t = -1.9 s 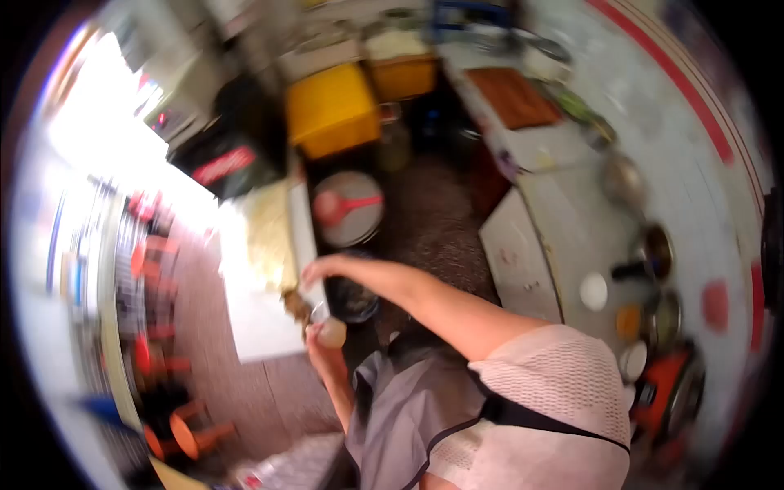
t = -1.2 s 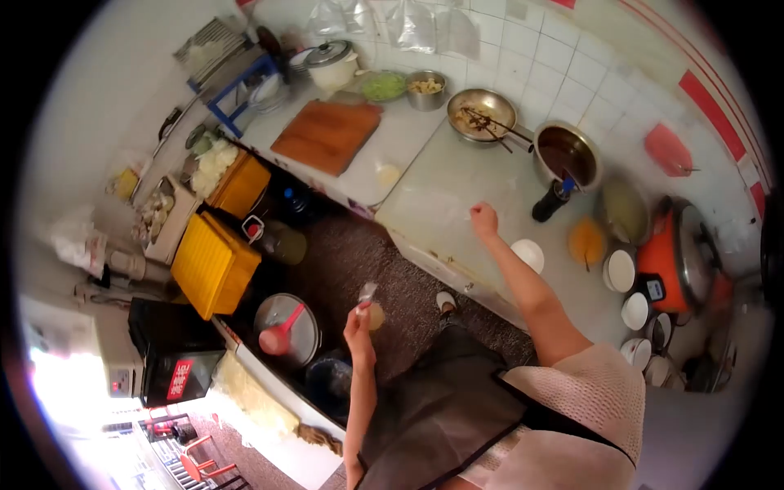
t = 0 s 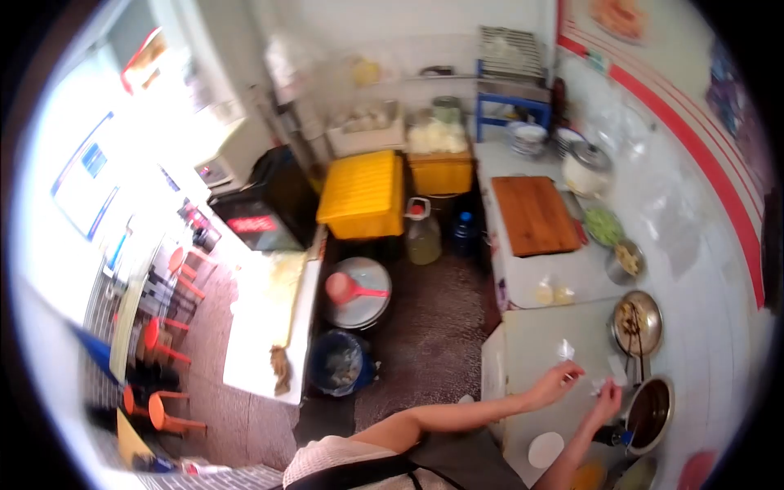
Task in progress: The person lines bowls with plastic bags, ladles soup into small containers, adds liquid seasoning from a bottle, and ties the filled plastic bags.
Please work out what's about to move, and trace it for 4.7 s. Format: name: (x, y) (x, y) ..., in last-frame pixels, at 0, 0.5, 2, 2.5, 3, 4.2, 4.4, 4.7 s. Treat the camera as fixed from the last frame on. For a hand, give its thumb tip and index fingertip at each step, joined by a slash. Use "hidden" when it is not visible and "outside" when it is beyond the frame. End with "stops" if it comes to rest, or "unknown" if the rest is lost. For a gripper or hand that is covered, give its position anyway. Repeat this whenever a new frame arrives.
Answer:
small white bowl: (546, 450) (546, 450) (557, 456) (555, 455) (544, 438) (580, 484) outside outside
clear plastic bag: (604, 381) (560, 448) (551, 458) (551, 459) (540, 440) (569, 484) outside outside
left hand: (574, 378)/(580, 371) (560, 446)/(554, 445) (556, 444)/(557, 437) (560, 442)/(559, 440) (541, 422)/(539, 416) (585, 466)/(581, 462) (599, 472)/(594, 476) (611, 479)/(606, 482)
right hand: (608, 380)/(607, 380) (560, 454)/(565, 455) (569, 470)/(559, 468) (567, 457)/(576, 454) (602, 427)/(623, 425) outside outside outside

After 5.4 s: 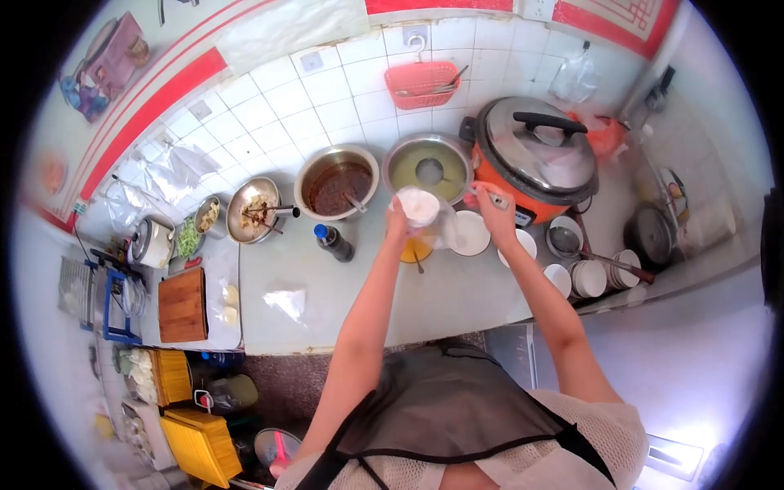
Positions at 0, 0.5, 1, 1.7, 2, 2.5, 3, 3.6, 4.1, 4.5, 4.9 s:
small white bowl: (416, 207) (408, 217) (417, 212) (416, 217) (423, 234) (439, 246) (394, 254) (315, 328) (294, 338) (312, 330) (349, 309)
dark bottle with blue cap: (333, 243) (333, 243) (333, 243) (333, 243) (333, 243) (333, 243) (333, 243) (325, 241) (307, 270) (331, 241) (331, 238)
metal soup ladle: (446, 179) (448, 187) (447, 182) (449, 198) (484, 248) (488, 239) (444, 188) (433, 200) stops
clear plastic bag: (426, 217) (418, 227) (429, 223) (425, 227) (431, 245) (445, 256) (401, 256) (321, 329) (298, 339) (316, 330) (349, 308)
left hand: (394, 194)/(407, 194) (386, 208)/(395, 209) (395, 205)/(402, 206) (396, 209)/(400, 211) (402, 223)/(407, 225) (424, 234)/(421, 236) (370, 256)/(372, 250) (296, 341)/(302, 333) (276, 348)/(281, 344) (294, 340)/(299, 334) (340, 311)/(335, 310)
right hand: (477, 189)/(470, 188) (453, 202)/(451, 195) (480, 197)/(471, 195) (470, 230)/(467, 222) (486, 276)/(486, 267) (512, 258)/(505, 254) (453, 204)/(451, 198) (319, 254)/(323, 229) (311, 279)/(286, 280) (322, 257)/(332, 233) (350, 293)/(355, 290)

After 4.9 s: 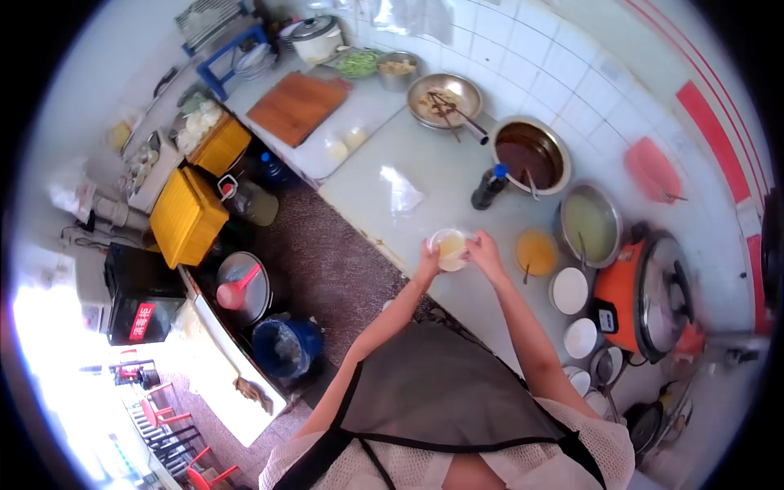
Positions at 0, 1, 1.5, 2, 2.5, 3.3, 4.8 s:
clear plastic bag: (451, 250) (362, 300) (249, 398) (206, 410) (195, 401) (182, 417) (188, 423)
left hand: (442, 244)/(433, 237) (350, 333)/(349, 295) (257, 376)/(233, 369) (218, 398)/(214, 394) (196, 397)/(194, 396) (187, 412)/(187, 411) (193, 417)/(190, 416)
right hand: (467, 241)/(472, 244) (356, 316)/(350, 290) (228, 405)/(225, 400) (212, 404)/(190, 401) (191, 391)/(181, 389) (167, 415)/(165, 409) (177, 420)/(182, 420)

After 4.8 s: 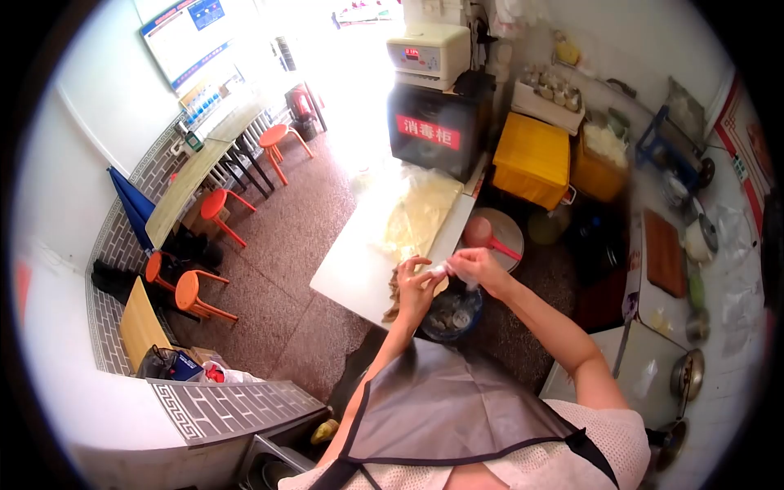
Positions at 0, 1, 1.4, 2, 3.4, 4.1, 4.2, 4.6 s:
clear plastic bag: (437, 278) (438, 289) (446, 295) (478, 292) (657, 324) (664, 303) stops
clear plastic bag: (647, 372) (647, 372) (647, 372) (647, 372) (641, 383) (646, 388) (651, 387) (638, 391)
left hand: (438, 277)/(437, 273) (432, 281)/(433, 276) (445, 287)/(444, 286) (481, 293)/(481, 293) (673, 324)/(670, 322) (672, 295)/(673, 293) (674, 297)/(674, 295) (651, 332)/(648, 334)
right hand: (451, 267)/(450, 275) (439, 285)/(446, 283) (449, 284)/(453, 282) (488, 293)/(493, 291) (664, 388)/(667, 387) (669, 389)/(663, 391) (672, 391)/(667, 391) (659, 402)/(655, 404)

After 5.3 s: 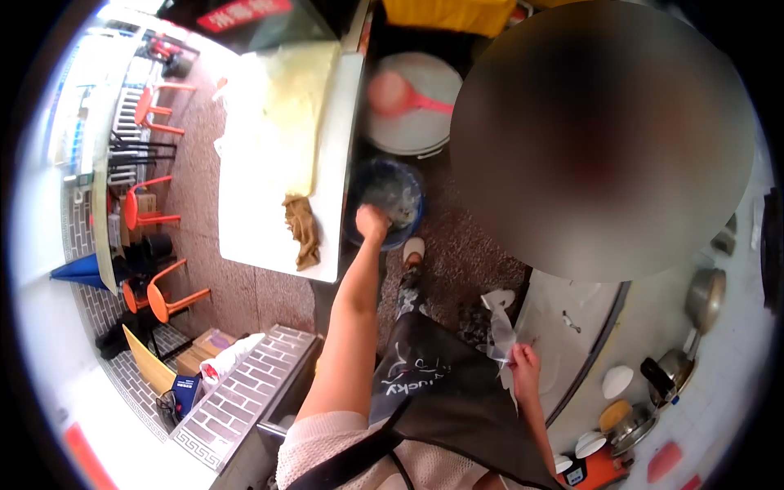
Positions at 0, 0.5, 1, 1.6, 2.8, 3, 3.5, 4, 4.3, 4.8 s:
clear plastic bag: (501, 333) (463, 305) (577, 407) (642, 475) (668, 449) (641, 477) outside outside outside (587, 469)
left hand: (380, 212)/(377, 215) (372, 221)/(368, 201) (577, 366)/(570, 362) (642, 427)/(640, 423) (659, 422)/(661, 418) (636, 426)/(638, 423) (461, 469)/(461, 454) (312, 458)/(318, 456) (430, 459)/(433, 449) (582, 393)/(584, 386)
right hand: (518, 346)/(513, 351) (497, 310)/(491, 318) (585, 358)/(568, 360) (634, 433)/(635, 428) (655, 421)/(657, 418) (647, 418)/(647, 415) (461, 438)/(470, 435) (424, 466)/(428, 468) (530, 461)/(524, 465) (595, 447)/(589, 451)

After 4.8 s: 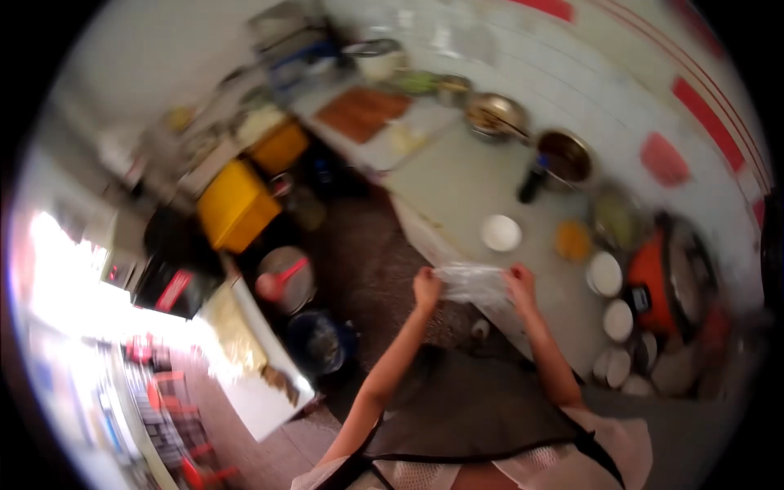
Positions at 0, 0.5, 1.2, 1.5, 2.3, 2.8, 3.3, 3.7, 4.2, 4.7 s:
small white bowl: (500, 233) (500, 233) (488, 176) (495, 183) (397, 264) (327, 396) (333, 390) (323, 381) (315, 331) (445, 228)
clear plastic bag: (472, 284) (508, 243) (494, 194) (496, 192) (408, 266) (335, 392) (332, 384) (323, 376) (327, 333) (458, 237)
left hand: (435, 274)/(434, 271) (490, 234)/(486, 229) (466, 165)/(484, 170) (477, 167)/(489, 173) (375, 267)/(381, 261) (312, 407)/(319, 401) (323, 404)/(331, 399) (311, 396)/(319, 391) (294, 342)/(304, 332) (423, 221)/(438, 221)
right hand: (502, 271)/(510, 279) (532, 228)/(530, 243) (511, 234)/(508, 231) (525, 185)/(528, 174) (396, 236)/(396, 236) (313, 323)/(314, 324) (310, 342)/(310, 340) (306, 339)/(299, 338) (393, 282)/(393, 270) (523, 177)/(544, 172)

